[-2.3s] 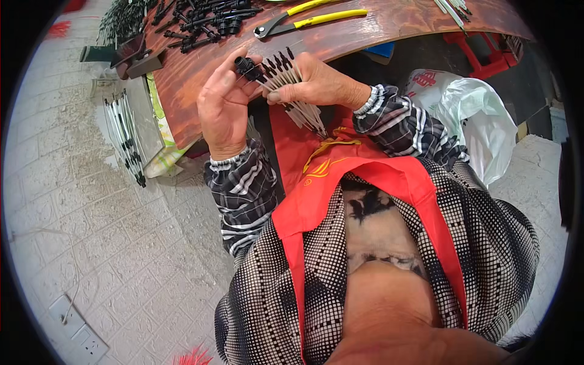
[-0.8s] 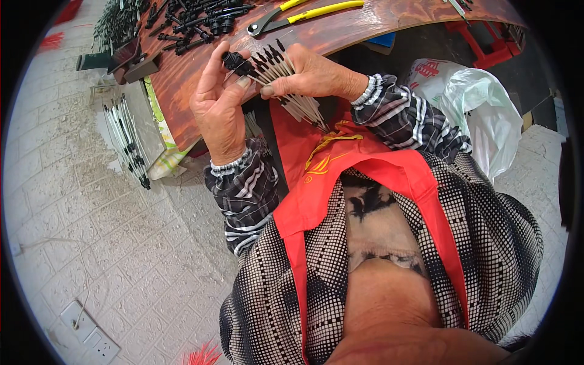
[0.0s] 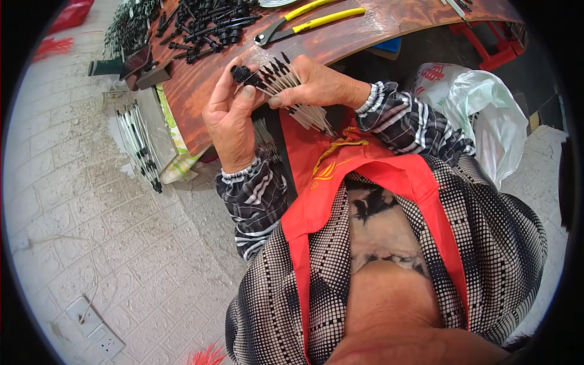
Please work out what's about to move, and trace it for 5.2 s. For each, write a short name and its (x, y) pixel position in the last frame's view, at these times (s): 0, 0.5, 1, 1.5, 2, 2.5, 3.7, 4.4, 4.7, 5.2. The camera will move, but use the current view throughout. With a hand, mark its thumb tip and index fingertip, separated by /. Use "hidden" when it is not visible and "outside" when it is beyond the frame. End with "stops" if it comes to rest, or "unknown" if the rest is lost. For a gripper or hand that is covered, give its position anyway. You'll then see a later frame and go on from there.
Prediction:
black plastic umbrella runner hub: (244, 75) (237, 80) (240, 83) (240, 84) (240, 85) (238, 89) (240, 81) stops
left hand: (253, 88)/(236, 61) (249, 87)/(233, 68) (261, 96)/(235, 70) (259, 93)/(235, 71) (257, 90)/(234, 74) (256, 89)/(232, 78) (251, 78)/(234, 63) (239, 91)/(228, 78) (240, 89)/(231, 74) (242, 86)/(233, 74)
right hand: (276, 104)/(273, 99) (273, 109)/(271, 105) (274, 110)/(276, 103) (272, 109)/(276, 103) (268, 109)/(277, 104) (267, 110)/(278, 103) (267, 110)/(268, 98) (261, 101)/(251, 90) (261, 100)/(256, 92) (261, 102)/(266, 99)

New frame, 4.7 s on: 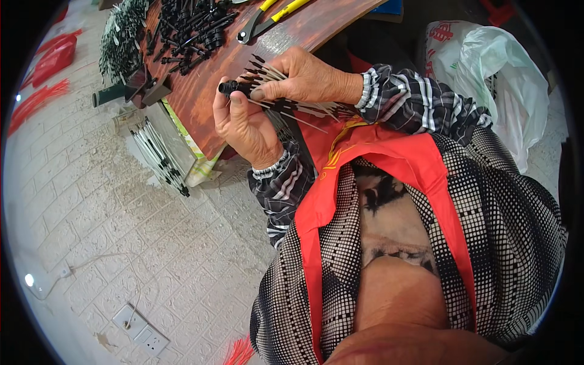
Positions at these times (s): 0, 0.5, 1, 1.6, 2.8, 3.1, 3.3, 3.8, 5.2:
bundle of white umbrella ribs with black tips: (288, 97) (287, 100) (287, 106) (286, 109) (286, 113) (289, 113) (289, 113) (285, 120) (289, 122)
black plastic umbrella runner hub: (233, 89) (235, 87) (233, 103) (234, 107) (236, 115) (240, 109) (240, 109) (236, 120) (243, 121)
left hand: (234, 94)/(223, 81) (235, 90)/(225, 80) (233, 113)/(222, 93) (232, 118)/(223, 95) (232, 128)/(222, 103) (230, 123)/(225, 95) (234, 121)/(228, 93) (227, 137)/(228, 109) (234, 138)/(231, 112)
right hand: (259, 99)/(254, 91) (259, 101)/(266, 96) (264, 109)/(265, 102) (261, 107)/(258, 98) (263, 112)/(262, 102) (266, 112)/(272, 105) (266, 113)/(274, 106) (267, 123)/(276, 114) (268, 121)/(276, 113)

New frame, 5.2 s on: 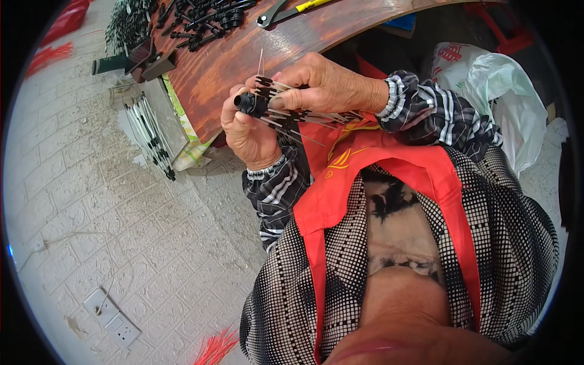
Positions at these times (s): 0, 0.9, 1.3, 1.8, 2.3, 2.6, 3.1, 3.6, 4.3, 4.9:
bundle of white umbrella ribs with black tips: (297, 111) (296, 87) (296, 82) (301, 79) (302, 74) (298, 70) (298, 83) (288, 85) (283, 91) (285, 90)
black plastic umbrella runner hub: (250, 103) (239, 53) (234, 45) (235, 38) (234, 23) (229, 27) (225, 39) (221, 44) (220, 55) (222, 54)
left hand: (239, 119)/(239, 92) (225, 65)/(204, 56) (219, 54)/(204, 44) (221, 50)/(214, 40) (222, 33)/(216, 25) (213, 38)/(212, 23) (218, 43)/(209, 34) (215, 50)/(209, 37) (213, 61)/(209, 49) (212, 59)/(208, 48)
right hand: (276, 107)/(285, 101) (263, 64)/(279, 71) (258, 56)/(277, 66) (261, 48)/(276, 61) (262, 36)/(274, 47) (253, 40)/(271, 50) (250, 54)/(263, 58) (252, 62)/(258, 58) (247, 75)/(262, 70) (249, 61)/(255, 58)

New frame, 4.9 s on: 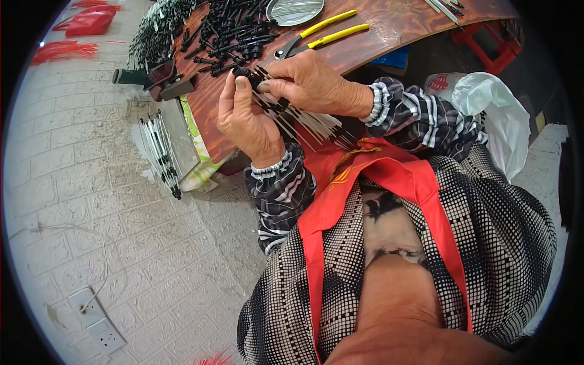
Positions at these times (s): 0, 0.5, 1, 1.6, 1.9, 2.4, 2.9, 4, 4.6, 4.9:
bundle of white umbrella ribs with black tips: (297, 112) (296, 112) (297, 114) (297, 115) (298, 115) (297, 116) (288, 106) stops
black plastic umbrella runner hub: (246, 77) (246, 77) (245, 79) (246, 80) (245, 79) (238, 82) (232, 70) (235, 75) stops
left hand: (238, 79)/(234, 70) (240, 82)/(236, 72) (237, 84)/(235, 74) (238, 87)/(236, 76) (236, 87)/(234, 75) (230, 87)/(228, 76) (223, 76)/(220, 67) (222, 80)/(226, 69) unknown
right hand: (268, 85)/(273, 83) (267, 85)/(268, 84) (266, 88)/(270, 85) (265, 92)/(276, 93) (264, 91)/(275, 94) (275, 96)/(273, 89) (269, 88)/(262, 79) (258, 90)/(259, 84) (249, 85)/(262, 82) (251, 86)/(261, 86)

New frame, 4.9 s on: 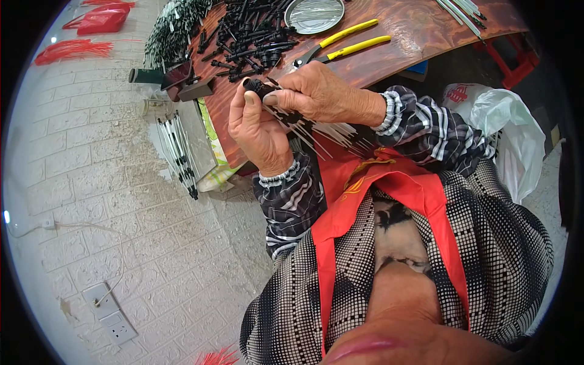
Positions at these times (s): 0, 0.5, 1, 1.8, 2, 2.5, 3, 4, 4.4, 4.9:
bundle of white umbrella ribs with black tips: (305, 121) (308, 121) (309, 125) (300, 139) (298, 141) (297, 137) (294, 133) (293, 138) (291, 133) (295, 132)
black plastic umbrella runner hub: (257, 88) (258, 85) (258, 91) (245, 110) (240, 114) (240, 109) (240, 107) (239, 111) (238, 110) (244, 107)
left hand: (245, 97)/(244, 81) (246, 91)/(245, 81) (246, 98)/(245, 84) (237, 117)/(237, 102) (232, 120)/(233, 106) (231, 117)/(233, 102) (229, 115)/(233, 101) (228, 119)/(233, 104) (227, 118)/(231, 101) (232, 116)/(237, 100)
right hand: (271, 101)/(280, 99) (272, 100)/(284, 100) (271, 106)/(288, 110) (272, 131)/(282, 118) (280, 131)/(284, 121) (278, 122)/(284, 116) (281, 118)/(277, 108) (282, 130)/(288, 118) (283, 125)/(279, 111) (290, 121)/(282, 110)

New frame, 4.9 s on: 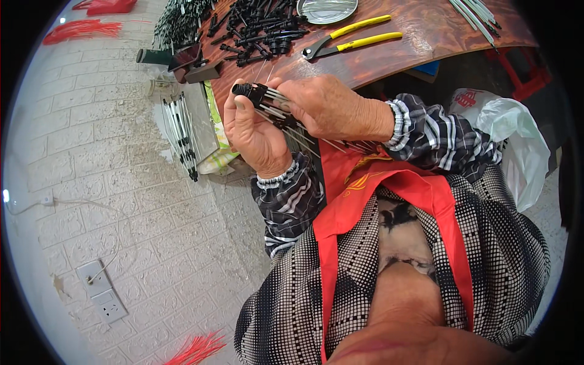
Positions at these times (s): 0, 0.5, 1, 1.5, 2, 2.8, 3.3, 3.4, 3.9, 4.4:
bundle of white umbrella ribs with black tips: (297, 120) (300, 118) (301, 113) (295, 118) (300, 120) (296, 119) (295, 115) (299, 114) (320, 132) (309, 129)
black plastic umbrella runner hub: (248, 91) (250, 88) (248, 79) (245, 83) (243, 88) (243, 87) (244, 83) (248, 82) (255, 94) (244, 98)
left hand: (235, 98)/(241, 83) (240, 92)/(247, 73) (236, 85)/(248, 76) (238, 86)/(252, 78) (230, 92)/(246, 80) (234, 91)/(246, 83) (229, 88)/(246, 76) (234, 88)/(253, 74) (255, 91)/(261, 83) (245, 96)/(251, 87)
right hand: (293, 108)/(286, 97) (287, 105)/(288, 98) (286, 97)/(283, 89) (285, 104)/(281, 95) (276, 102)/(285, 98) (278, 99)/(286, 96) (276, 99)/(289, 95) (278, 94)/(291, 94) (288, 109)/(298, 107) (282, 111)/(287, 107)

